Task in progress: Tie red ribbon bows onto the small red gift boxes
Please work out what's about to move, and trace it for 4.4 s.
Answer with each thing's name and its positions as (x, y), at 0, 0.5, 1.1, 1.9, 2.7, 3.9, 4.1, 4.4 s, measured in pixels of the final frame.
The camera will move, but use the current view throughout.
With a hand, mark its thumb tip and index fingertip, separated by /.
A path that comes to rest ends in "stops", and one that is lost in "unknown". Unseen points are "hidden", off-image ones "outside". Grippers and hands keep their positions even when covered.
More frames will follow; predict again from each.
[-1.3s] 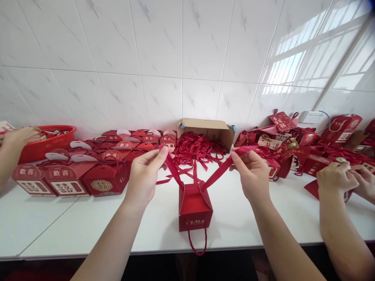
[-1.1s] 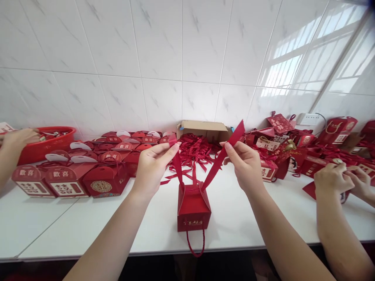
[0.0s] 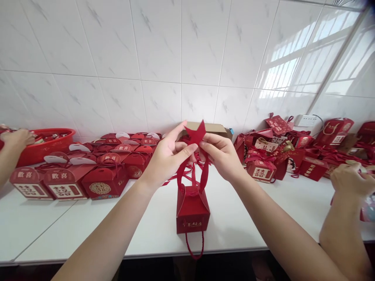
red satin ribbon: (195, 144) (192, 163) (194, 190) (194, 195) (196, 200) (206, 192) (205, 191) (199, 191)
left hand: (197, 144)/(187, 122) (188, 150)/(188, 140) (145, 188)/(147, 180) (192, 196)/(183, 184) (193, 201)/(179, 203) (197, 191)/(197, 181) (199, 187)/(196, 179) (194, 193)/(187, 188)
right hand: (199, 142)/(192, 141) (205, 158)/(191, 161) (247, 181)/(248, 191) (201, 197)/(198, 181) (210, 206)/(218, 219) (215, 195)/(210, 198) (205, 198)/(203, 200) (204, 192)/(202, 196)

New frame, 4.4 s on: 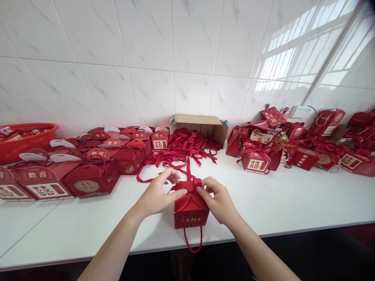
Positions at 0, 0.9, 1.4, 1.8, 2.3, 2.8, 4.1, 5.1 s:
red gift box with red cord handles: (191, 206) (190, 207) (190, 207) (190, 207) (190, 207) (190, 207) (188, 220) (189, 215)
red satin ribbon: (192, 186) (191, 180) (194, 179) (191, 181) (190, 184) (192, 184) (189, 200) (192, 194)
left hand: (186, 188)/(179, 183) (193, 174)/(187, 186) (196, 171)/(196, 176) (190, 183)/(188, 184) (186, 184)/(187, 184) (189, 189)/(189, 188) (187, 191)/(190, 195) (192, 188)/(185, 198)
right hand: (198, 187)/(195, 190) (191, 186)/(190, 189) (193, 182)/(195, 195) (194, 181)/(199, 182) (191, 187)/(188, 191) (193, 185)/(188, 189) (208, 196)/(189, 199) (206, 191)/(200, 192)

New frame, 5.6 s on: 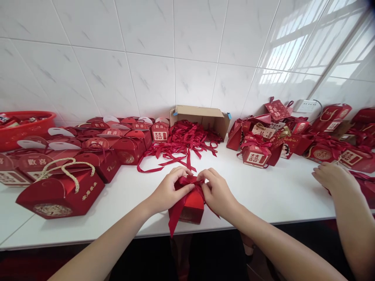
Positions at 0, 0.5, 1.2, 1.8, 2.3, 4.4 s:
red gift box with red cord handles: (187, 203) (189, 200) (188, 201) (188, 205) (189, 206) (270, 156)
red satin ribbon: (193, 183) (193, 180) (195, 182) (196, 185) (197, 186) (281, 153)
left hand: (194, 183)/(191, 181) (194, 175)/(191, 177) (196, 180)/(184, 187) (197, 184)/(192, 188) (196, 188)/(177, 188) unknown
right hand: (205, 182)/(197, 182) (202, 180)/(197, 177) (209, 178)/(205, 182) (210, 180)/(202, 182) (212, 177)/(208, 181) (201, 170)/(188, 165)

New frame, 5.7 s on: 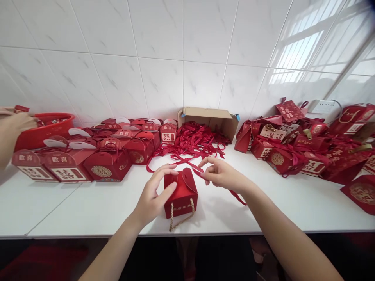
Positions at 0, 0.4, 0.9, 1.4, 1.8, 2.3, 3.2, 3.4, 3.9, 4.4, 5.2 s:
red gift box with gold rope handles: (180, 195) (182, 196) (184, 197) (184, 199) (183, 198) (184, 198) (188, 197) stops
red satin ribbon: (218, 181) (221, 183) (226, 186) (212, 195) (206, 186) (220, 156) (181, 186) (179, 184) (180, 188) (183, 189) (186, 189)
left hand: (174, 185)/(178, 178) (186, 182)/(189, 176) (188, 182)/(193, 179) (186, 177)/(191, 179) (184, 156)/(188, 156) (174, 186)/(171, 175) (170, 187)/(168, 176) (170, 186)/(168, 175) (169, 175)/(170, 184) (172, 174)/(170, 184) (174, 177)/(172, 184)
right hand: (199, 174)/(200, 170) (196, 179)/(196, 173) (198, 182)/(195, 174) (195, 170)/(191, 169) (191, 163)/(192, 172) (247, 115)/(236, 134) (179, 179)/(185, 191) (180, 180)/(187, 191) (181, 177)/(182, 188) (182, 175)/(183, 186) (183, 175)/(187, 186)

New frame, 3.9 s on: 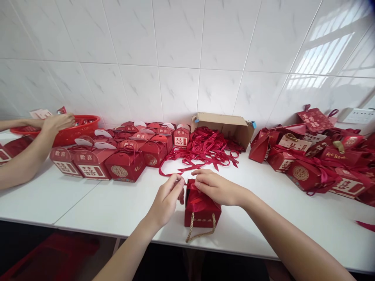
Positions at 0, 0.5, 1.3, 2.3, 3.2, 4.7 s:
red satin ribbon: (193, 195) (197, 196) (200, 196) (201, 186) (201, 184) (199, 184)
left hand: (184, 180)/(184, 189) (187, 179)/(184, 189) (188, 183)/(186, 189) (188, 178)/(190, 187) (186, 181)/(175, 186) (168, 183)/(170, 180)
right hand: (195, 183)/(196, 195) (197, 181)/(197, 193) (198, 181)/(201, 193) (218, 190)/(220, 193) (216, 179)/(226, 192) (235, 191)/(236, 186)

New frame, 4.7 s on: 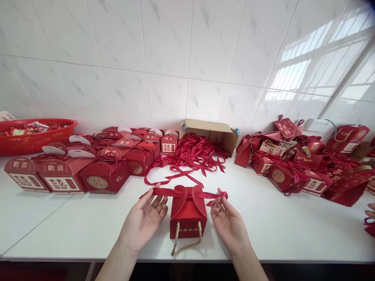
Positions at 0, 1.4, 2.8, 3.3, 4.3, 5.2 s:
red satin ribbon: (187, 193) (190, 193) (192, 198) (194, 197) (195, 167) (190, 200)
left hand: (155, 193)/(156, 190) (147, 175)/(148, 174) (187, 132)/(190, 124) (194, 135)/(188, 111) (195, 156)/(191, 144) (137, 197)/(143, 193)
right hand: (222, 198)/(223, 192) (238, 171)/(238, 176) (219, 135)/(212, 141) (223, 133)/(215, 140) (205, 159)/(196, 164) (254, 205)/(257, 213)

